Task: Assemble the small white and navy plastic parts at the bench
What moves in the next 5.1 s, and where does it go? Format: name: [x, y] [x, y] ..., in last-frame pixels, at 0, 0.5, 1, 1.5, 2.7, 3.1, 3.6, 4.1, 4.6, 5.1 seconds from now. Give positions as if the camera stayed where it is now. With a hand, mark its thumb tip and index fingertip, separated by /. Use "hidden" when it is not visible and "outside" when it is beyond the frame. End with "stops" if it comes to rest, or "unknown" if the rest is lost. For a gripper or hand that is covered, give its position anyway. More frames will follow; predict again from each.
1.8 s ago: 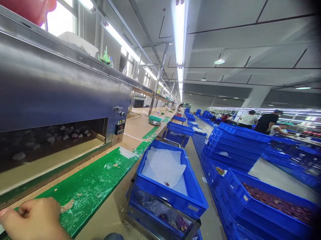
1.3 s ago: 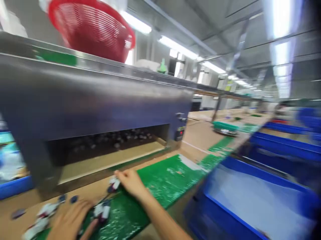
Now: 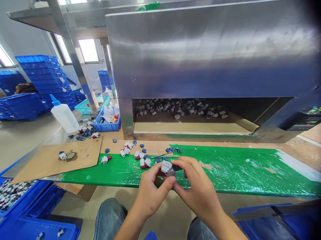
white and red plastic part: [167, 167] [156, 173] [158, 184] [163, 186] [157, 230] [158, 209] [159, 201] [142, 173] [146, 202] [140, 208]
navy plastic cap: [175, 167] [163, 169] [156, 173] [172, 184] hidden hidden hidden hidden hidden hidden
left hand: [171, 175]/[169, 164] [161, 175]/[169, 174] [153, 176]/[167, 185] [173, 198]/[168, 175] [166, 202]/[165, 231] [143, 202]/[144, 186] [159, 204]/[168, 203] [150, 170]/[139, 166] [157, 184]/[153, 192] [144, 194]/[143, 190]
right hand: [172, 173]/[171, 163] [179, 183]/[170, 177] [179, 194]/[170, 182] [171, 184]/[178, 198] [162, 205]/[169, 218] [161, 188]/[170, 212] [151, 177]/[161, 194] [150, 164]/[154, 181] [149, 199]/[158, 208] [148, 202]/[149, 218]

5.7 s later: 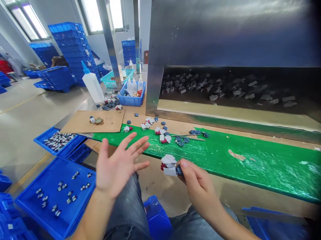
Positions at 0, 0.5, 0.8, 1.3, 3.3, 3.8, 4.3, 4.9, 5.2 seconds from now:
white and red plastic part: [169, 165] [164, 179] [169, 183] [174, 189] hidden hidden hidden [159, 157] [163, 156]
navy plastic cap: [180, 171] [176, 179] [178, 175] [177, 176] hidden hidden hidden [175, 158] [178, 169]
left hand: [107, 138]/[137, 135] [166, 201]/[158, 156] [173, 181]/[174, 174] [170, 184]/[172, 186] unknown
right hand: [179, 160]/[180, 178] [177, 170]/[179, 187] [177, 168]/[181, 186] [173, 161]/[182, 182] unknown

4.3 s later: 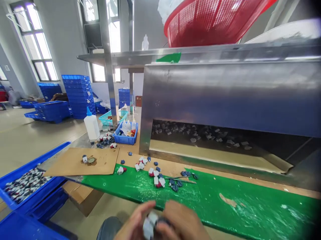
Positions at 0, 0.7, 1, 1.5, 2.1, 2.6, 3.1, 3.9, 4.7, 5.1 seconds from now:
white and red plastic part: hidden [154, 208] [157, 207] [109, 187] [157, 193] [157, 191] stops
navy plastic cap: hidden [168, 208] [172, 222] outside [191, 212] [193, 205] [190, 230] [186, 230] [186, 233] [185, 234]

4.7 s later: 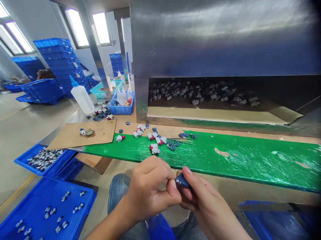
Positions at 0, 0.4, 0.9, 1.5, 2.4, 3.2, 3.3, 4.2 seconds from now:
navy plastic cap: [182, 181] [182, 181] [175, 182] [173, 194] [174, 192] [192, 204] [186, 203] [189, 145]
left hand: [172, 178]/[175, 185] [171, 175]/[178, 188] [165, 181]/[168, 187] [134, 164]/[136, 171] [163, 181]/[168, 188] [170, 198]/[175, 184] [191, 216]/[195, 193] [144, 133]/[145, 134]
right hand: [182, 166]/[187, 196] [183, 175]/[183, 195] [174, 174]/[179, 194] [172, 183]/[182, 205] [172, 181]/[181, 204] [198, 194]/[192, 215] [191, 197]/[183, 214] [186, 145]/[184, 143]

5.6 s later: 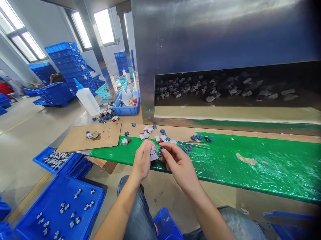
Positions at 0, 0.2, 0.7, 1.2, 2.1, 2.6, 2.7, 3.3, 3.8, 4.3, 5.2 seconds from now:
white and red plastic part: [153, 154] [156, 154] [157, 156] [157, 157] [154, 146] [160, 143] [161, 145] [156, 144] stops
navy plastic cap: [162, 150] [164, 151] [162, 155] [161, 159] [173, 149] [174, 150] [174, 150] [166, 154] [165, 153] [162, 154] [163, 156]
left hand: [150, 141]/[154, 149] [151, 144]/[155, 150] [153, 147]/[156, 152] [153, 147]/[157, 153] [154, 143]/[157, 145] [165, 152]/[164, 140] [164, 151]/[165, 139] [164, 156]/[167, 151] [162, 155]/[164, 150] [157, 151]/[154, 148] [161, 157]/[157, 149]
right hand: [162, 150]/[159, 147] [164, 153]/[160, 147] [164, 157]/[159, 152] [160, 161]/[158, 158] [174, 150]/[174, 147] [174, 151]/[174, 147] [174, 151]/[174, 147] [167, 152]/[166, 151] [165, 155]/[161, 156] [164, 155]/[160, 158] [165, 153]/[165, 163]

